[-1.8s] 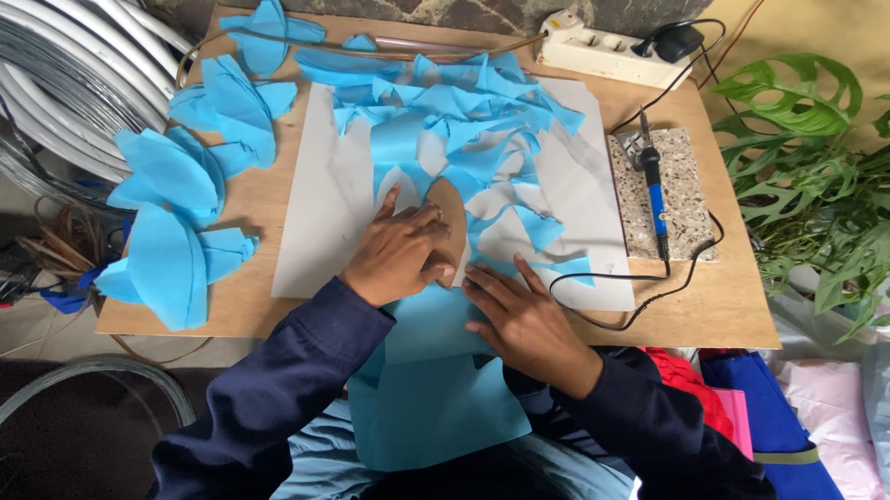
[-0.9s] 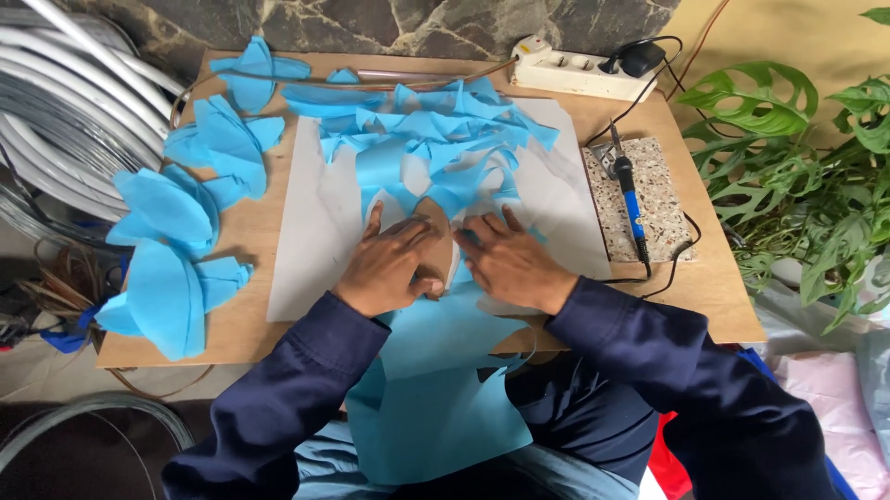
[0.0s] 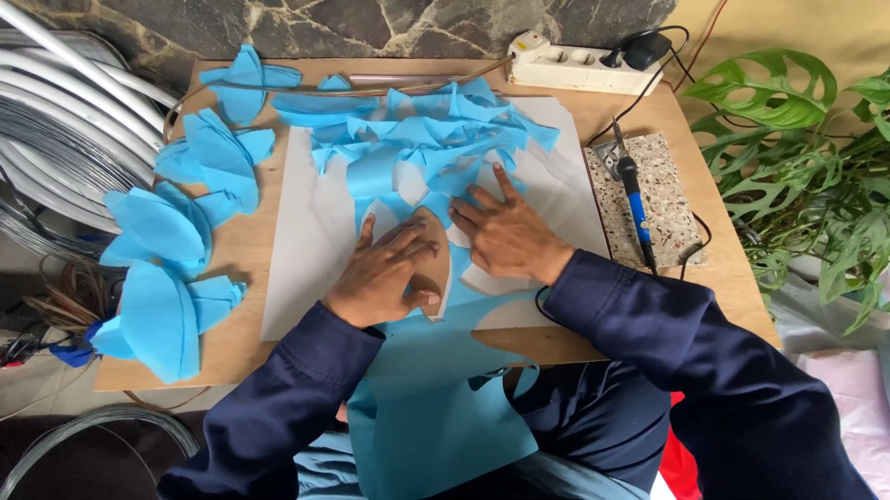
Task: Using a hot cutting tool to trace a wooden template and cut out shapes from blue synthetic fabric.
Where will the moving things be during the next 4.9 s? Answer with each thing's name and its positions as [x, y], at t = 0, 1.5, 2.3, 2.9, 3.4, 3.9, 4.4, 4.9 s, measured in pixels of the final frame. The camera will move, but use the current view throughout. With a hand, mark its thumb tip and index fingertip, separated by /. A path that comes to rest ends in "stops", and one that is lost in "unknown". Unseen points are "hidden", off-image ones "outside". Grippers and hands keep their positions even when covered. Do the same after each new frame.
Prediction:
blue and black soldering iron: [636, 206] [528, 218] [509, 217] [512, 231] [516, 240] [687, 208] [621, 245] [521, 273]
right hand: [475, 242]/[459, 214] [514, 215]/[509, 202] [490, 215]/[489, 203] [495, 226]/[487, 217] [501, 237]/[496, 238] [688, 219]/[674, 203] [602, 247]/[596, 226] [502, 269]/[497, 253]

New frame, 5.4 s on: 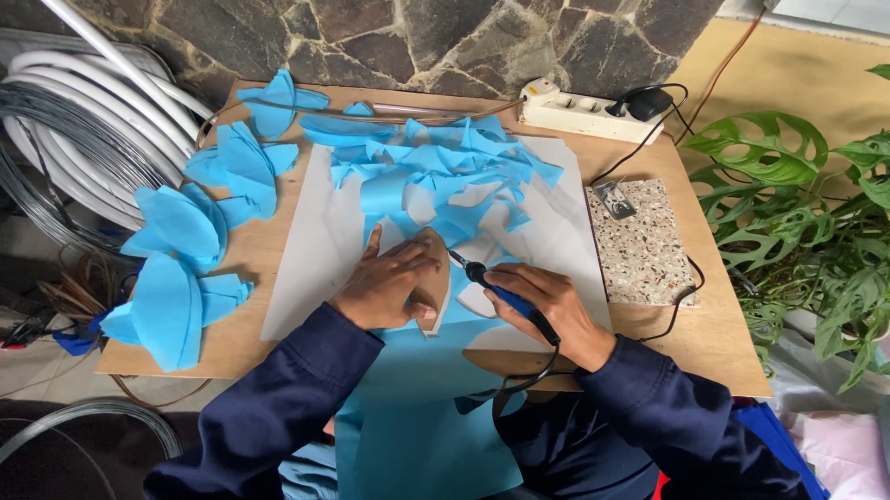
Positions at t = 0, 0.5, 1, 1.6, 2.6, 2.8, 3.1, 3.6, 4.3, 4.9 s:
blue and black soldering iron: [503, 294] [503, 296] [649, 259] [641, 254] [630, 233] [630, 233] [630, 233] [630, 233] [654, 238] [478, 182]
left hand: [436, 313]/[436, 265] [436, 315]/[435, 267] [436, 311]/[438, 264] [436, 311]/[438, 267] [431, 314]/[432, 266] [432, 315]/[433, 267] [437, 309]/[436, 269] [435, 308]/[436, 280] [441, 317]/[437, 277] [423, 300]/[422, 265]
right hand: [487, 289]/[484, 276] [489, 292]/[481, 280] [655, 269]/[636, 253] [651, 242]/[632, 228] [438, 235]/[421, 220] [432, 234]/[422, 223] [439, 234]/[426, 224] [494, 245]/[466, 221] [648, 227]/[638, 217] [441, 191]/[454, 171]

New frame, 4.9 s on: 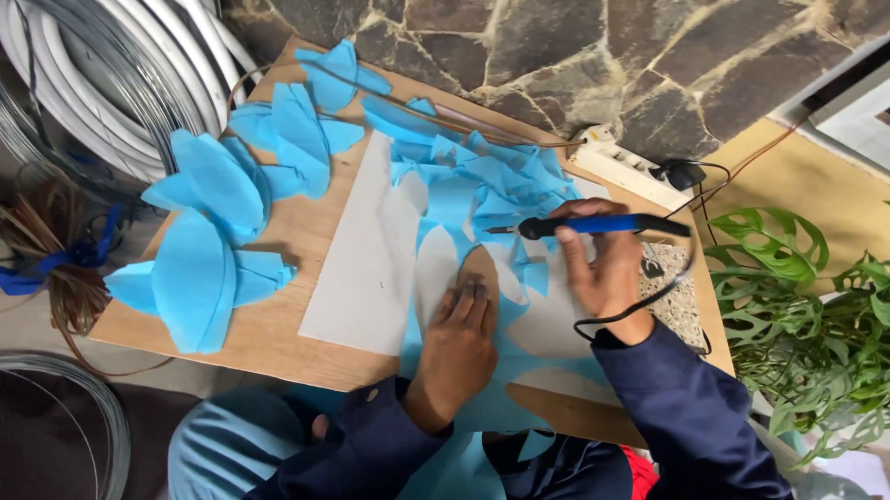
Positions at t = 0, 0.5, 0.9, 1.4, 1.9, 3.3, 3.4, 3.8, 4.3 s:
blue and black soldering iron: [584, 225] [530, 236] [522, 236] [514, 235] [516, 237] [498, 254] [498, 256] [501, 263] [546, 260]
right hand: [563, 229]/[577, 212] [510, 241]/[519, 224] [502, 242]/[513, 231] [489, 245]/[508, 233] [489, 247]/[508, 235] [475, 266]/[489, 246] [472, 266]/[488, 249] [474, 273]/[488, 255] [511, 267]/[517, 253]

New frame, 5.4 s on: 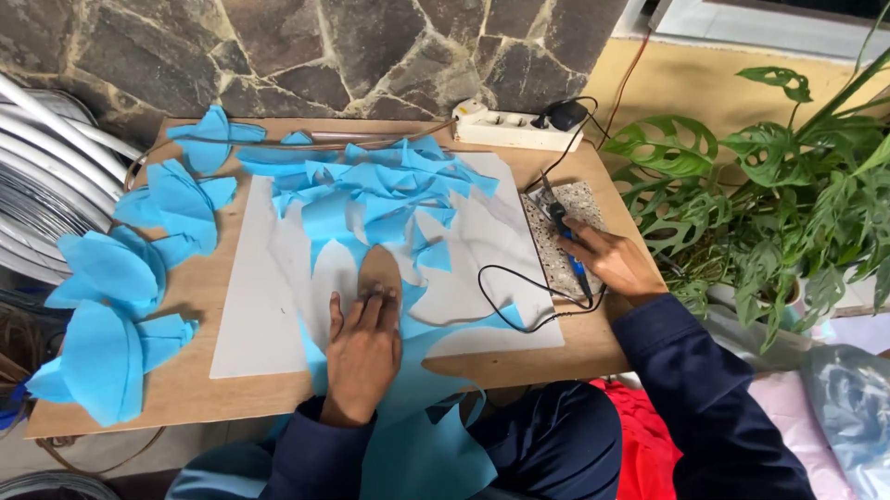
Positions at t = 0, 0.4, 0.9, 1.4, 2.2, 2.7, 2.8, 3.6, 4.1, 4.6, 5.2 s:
wooden petal template: [380, 279] [380, 279] [380, 279] [380, 279] [380, 279] [380, 279] [380, 279] [366, 264] [363, 298] [374, 290] [352, 301]
blue fabric sheet: [413, 382] [413, 382] [413, 382] [413, 382] [390, 395] [380, 401] stops
single blue fabric petal: hidden hidden hidden hidden hidden hidden hidden hidden [337, 332] [239, 310] [328, 325]
left hand: [390, 322]/[392, 299] [382, 321]/[389, 306] [355, 286]/[383, 253] [338, 261]/[339, 235] [389, 327]/[381, 306] [366, 334]/[379, 297] [365, 336]/[364, 296] [347, 345]/[326, 320] [336, 318]/[343, 319] [223, 328]/[244, 339] [228, 377]/[283, 374]
right hand: [577, 246]/[565, 238] [488, 272]/[474, 270] [385, 322]/[383, 304] [382, 322]/[379, 304] [411, 334]/[411, 304] [408, 298]/[402, 289] [393, 287]/[393, 280] [361, 270]/[368, 256] [333, 290]/[338, 300] [365, 273]/[368, 270] [342, 324]/[341, 326]

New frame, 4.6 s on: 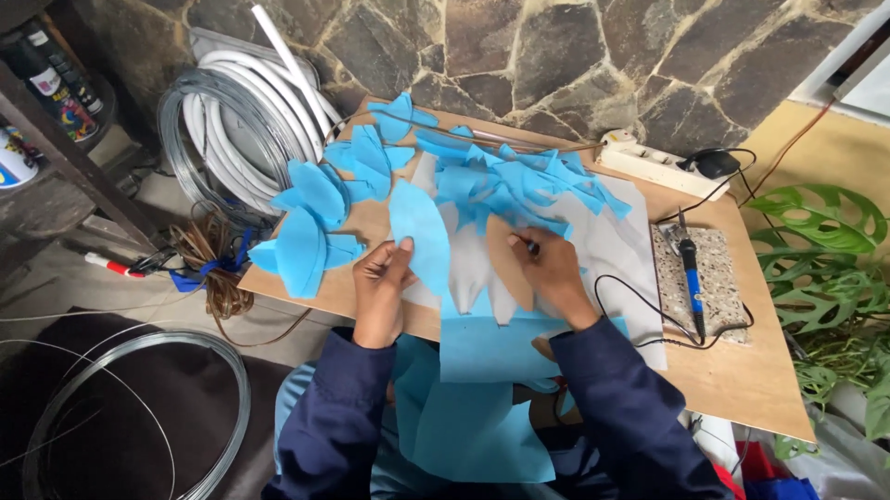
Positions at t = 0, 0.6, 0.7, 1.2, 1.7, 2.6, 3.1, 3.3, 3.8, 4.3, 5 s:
wooden petal template: [509, 261] [491, 263] stops
single blue fabric petal: [420, 236] [477, 270] [508, 273] [574, 362] [574, 371] [529, 373] [482, 339] hidden hidden hidden hidden
stack of blue fabric petals: [300, 251] [300, 251] [300, 251] [309, 241] [304, 236] [306, 265] [470, 338] [493, 343] [477, 356] [475, 341] [502, 351]
left hand: [405, 246]/[416, 259] [416, 273]/[449, 287] [348, 272]/[351, 263] [334, 272]/[306, 240] [303, 266]/[296, 228] [307, 294]/[294, 270] [458, 371]/[444, 350] [485, 388]/[472, 367] [453, 367]/[465, 376] [438, 348]/[454, 335] [488, 381]/[495, 365]
right hand: [513, 242]/[513, 241] [490, 272]/[485, 276] [519, 280]/[523, 278] [581, 355]/[564, 352] [581, 364]/[574, 372] [542, 364]/[529, 353] [492, 335]/[486, 336] [505, 336]/[491, 336] [492, 359]/[499, 366] [510, 351]/[517, 384] [506, 361]/[507, 360]

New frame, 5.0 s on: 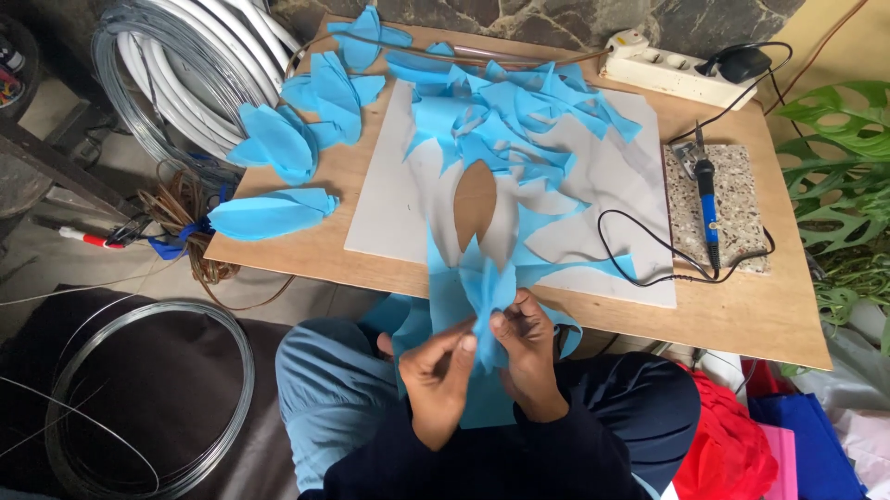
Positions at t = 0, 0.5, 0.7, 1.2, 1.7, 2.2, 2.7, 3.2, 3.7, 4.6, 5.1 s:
blue fabric sheet: [451, 294] [451, 294] [451, 294] [451, 294] [451, 294] [451, 294] [451, 294] [451, 294] [451, 294] [451, 294] [518, 296]
stack of blue fabric petals: [487, 306] [490, 304] [488, 310] [487, 310] [478, 301] [474, 308] [466, 310] [427, 310] [278, 262] [273, 181] [283, 210]
left hand: [472, 340]/[480, 321] [502, 351]/[490, 327] [484, 347]/[486, 326] [486, 349]/[486, 328] [481, 346]/[470, 318] [464, 343]/[477, 324] [450, 323]/[459, 317] [428, 318]/[401, 302] [261, 248]/[271, 238] [280, 181]/[245, 164] [509, 316]/[516, 288]
right hand: [493, 315]/[495, 312] [491, 318]/[482, 309] [486, 321]/[478, 315] [483, 328]/[471, 294] [480, 320]/[471, 312] [488, 317]/[472, 310] [481, 323]/[491, 282] [447, 330]/[461, 289] [463, 335]/[468, 292] [544, 332]/[548, 302] [591, 258]/[583, 232]

